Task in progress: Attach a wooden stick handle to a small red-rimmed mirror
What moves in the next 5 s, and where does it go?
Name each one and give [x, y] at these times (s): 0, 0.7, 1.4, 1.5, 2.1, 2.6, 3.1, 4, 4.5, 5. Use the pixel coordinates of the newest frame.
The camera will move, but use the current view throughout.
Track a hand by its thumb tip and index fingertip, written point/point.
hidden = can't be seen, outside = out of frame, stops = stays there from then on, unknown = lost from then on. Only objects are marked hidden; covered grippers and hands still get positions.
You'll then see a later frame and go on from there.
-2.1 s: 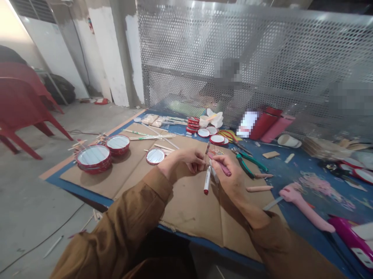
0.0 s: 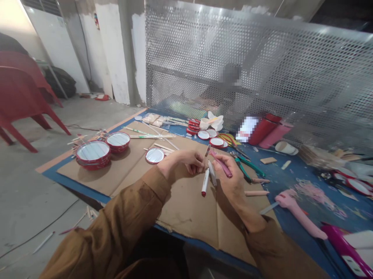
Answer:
pink craft knife: [222, 165] [220, 165] [220, 164] [222, 165] [218, 166] [219, 165] [226, 167] [229, 172] [221, 175] [220, 175]
right hand: [215, 162]/[214, 157] [213, 161]/[212, 156] [213, 161]/[212, 157] [216, 161]/[215, 157] [212, 162]/[211, 158] [214, 161]/[212, 157] [219, 161]/[215, 161] [220, 162]/[214, 166] [210, 169]/[213, 180] [208, 170]/[210, 178]

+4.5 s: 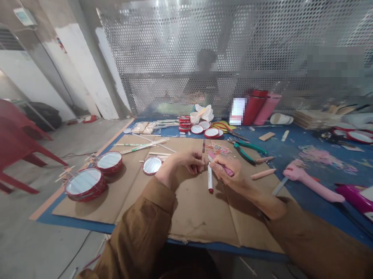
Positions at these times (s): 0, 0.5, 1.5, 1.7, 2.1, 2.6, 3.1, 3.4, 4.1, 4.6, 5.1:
right hand: [210, 165]/[217, 174] [208, 166]/[213, 173] [209, 164]/[211, 173] stops

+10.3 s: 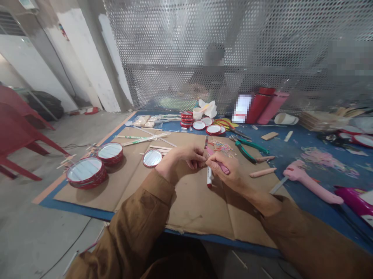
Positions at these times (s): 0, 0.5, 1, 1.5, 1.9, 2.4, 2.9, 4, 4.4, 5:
pink craft knife: [220, 165] [218, 165] [227, 158] [226, 157] [223, 158] stops
right hand: [207, 162]/[209, 168] [206, 163]/[208, 168] [216, 153]/[212, 155] [217, 153]/[215, 152] [214, 155]/[213, 155] stops

